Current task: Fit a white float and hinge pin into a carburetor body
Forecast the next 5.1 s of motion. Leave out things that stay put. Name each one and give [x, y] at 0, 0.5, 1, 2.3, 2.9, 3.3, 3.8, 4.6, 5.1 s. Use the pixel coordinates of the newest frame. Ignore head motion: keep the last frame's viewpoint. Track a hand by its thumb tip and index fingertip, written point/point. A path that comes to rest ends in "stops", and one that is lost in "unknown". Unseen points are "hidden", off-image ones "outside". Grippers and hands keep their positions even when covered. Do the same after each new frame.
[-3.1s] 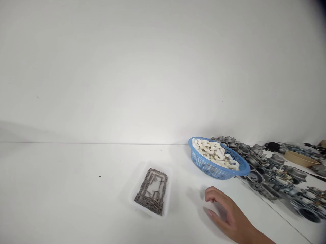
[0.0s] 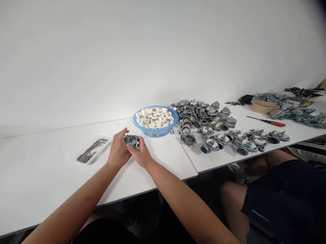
gray metal carburetor body: [132, 141] [131, 145] [132, 144] [129, 144] [131, 144] [132, 144] [132, 146] [128, 149] [128, 149]
white plastic float: hidden hidden hidden hidden hidden [160, 124] [130, 134] [121, 141] [120, 140]
left hand: [132, 143]/[127, 128] [130, 150]/[122, 130] [134, 148]/[126, 135] [134, 148]/[129, 142] [137, 149]/[131, 142] [137, 149]/[131, 143] [136, 153]/[133, 143] [113, 138]/[120, 131] [120, 143]/[121, 134]
right hand: [127, 145]/[133, 138] [130, 150]/[134, 140] [138, 146]/[134, 140] [138, 146]/[137, 136] [155, 125]/[158, 122] [160, 127]/[160, 127] [135, 136]/[134, 136] [127, 142]/[124, 143] [126, 141]/[121, 139]

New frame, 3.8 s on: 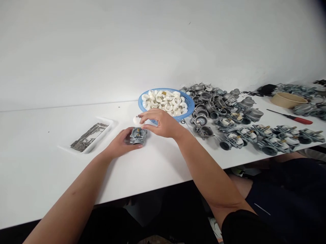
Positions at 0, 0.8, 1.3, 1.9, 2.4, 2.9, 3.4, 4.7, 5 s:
white plastic float: [138, 121] [126, 130] [124, 128] [125, 125] [134, 127] [134, 129] [133, 130] [137, 132] [137, 133]
left hand: [142, 144]/[139, 132] [115, 125]/[123, 117] [125, 133]/[125, 121] [133, 133]/[123, 122] [132, 136]/[124, 113] [133, 137]/[129, 120] [135, 136]/[129, 124] [137, 139]/[135, 123] [137, 139]/[133, 123]
right hand: [144, 125]/[142, 125] [134, 132]/[130, 134] [133, 130]/[126, 128] [133, 127]/[127, 126] [140, 123]/[131, 124] [138, 124]/[130, 126] [142, 127]/[131, 127] [136, 131]/[135, 131] [136, 131]/[134, 131]

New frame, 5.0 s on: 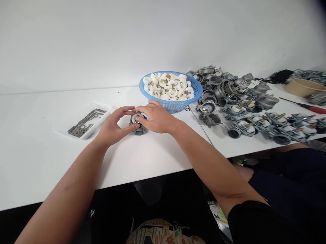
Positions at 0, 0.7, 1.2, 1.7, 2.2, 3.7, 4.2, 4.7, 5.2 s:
left hand: [139, 125]/[134, 108] [139, 126]/[135, 110] [136, 126]/[132, 108] [140, 127]/[138, 115] stops
right hand: [137, 117]/[135, 117] [139, 118]/[135, 117] [139, 118]/[135, 119] [138, 119]/[137, 118] [140, 117]/[137, 117] [143, 124]/[138, 115] [143, 120]/[139, 116] [138, 122]/[137, 118] [141, 123]/[137, 117]

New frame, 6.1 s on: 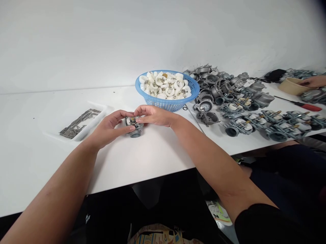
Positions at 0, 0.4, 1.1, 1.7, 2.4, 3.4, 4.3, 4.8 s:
gray metal carburetor body: [134, 127] [134, 127] [132, 124] [134, 124] [132, 122] [132, 121] [131, 123] [131, 123]
white plastic float: [133, 121] [133, 121] [132, 117] [131, 115] [184, 68] [163, 90] [125, 113] [127, 141]
left hand: [135, 128]/[134, 119] [136, 126]/[131, 116] [133, 121]/[128, 113] [133, 121]/[130, 110] [135, 121]/[129, 111] [135, 119]/[133, 116] [123, 118]/[122, 107] [131, 118]/[134, 115]
right hand: [136, 121]/[135, 118] [135, 122]/[133, 116] [134, 122]/[133, 115] [138, 111]/[134, 113] [184, 71]/[182, 68] [159, 88]/[163, 93] [115, 119]/[125, 110] [123, 110]/[124, 95]

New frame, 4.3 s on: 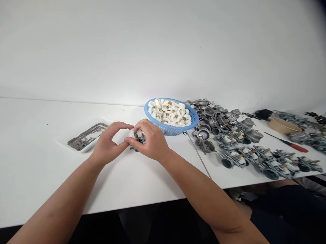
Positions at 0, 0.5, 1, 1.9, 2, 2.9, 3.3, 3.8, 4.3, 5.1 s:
gray metal carburetor body: [137, 140] [137, 140] [137, 140] [137, 140] [136, 141] [135, 143] [134, 144] stops
white plastic float: [135, 134] [132, 159] [129, 185] outside [96, 207] [114, 131] [124, 135] [126, 141] [136, 134] [134, 138]
left hand: [131, 138]/[132, 128] [138, 138]/[140, 136] [142, 237]/[142, 217] outside [104, 196]/[104, 193] [121, 131]/[120, 131] [127, 137]/[129, 130] [131, 143]/[127, 145] [132, 150]/[138, 129] [134, 145]/[137, 135]
right hand: [126, 139]/[135, 132] [134, 132]/[136, 118] [134, 133]/[130, 126] [137, 135]/[134, 123] [135, 142]/[136, 122] [129, 157]/[142, 141] [129, 143]/[126, 129] [125, 149]/[119, 135] [136, 140]/[131, 128] [142, 141]/[131, 134]

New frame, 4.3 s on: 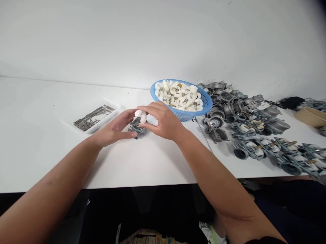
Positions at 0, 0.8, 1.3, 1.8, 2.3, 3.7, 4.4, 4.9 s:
white plastic float: [141, 117] [140, 122] [139, 121] [139, 123] [141, 122] [140, 123] [138, 122] hidden
left hand: [137, 134]/[143, 112] [139, 129]/[142, 119] [139, 129]/[141, 120] [142, 128]/[145, 116] [142, 127]/[135, 109] [141, 129]/[143, 119] [141, 128]/[142, 118] unknown
right hand: [141, 123]/[136, 111] [147, 125]/[135, 117] [142, 125]/[138, 118] [140, 123]/[135, 119] [141, 134]/[138, 109] [142, 133]/[141, 120] [140, 127]/[143, 101] [108, 113]/[100, 111]

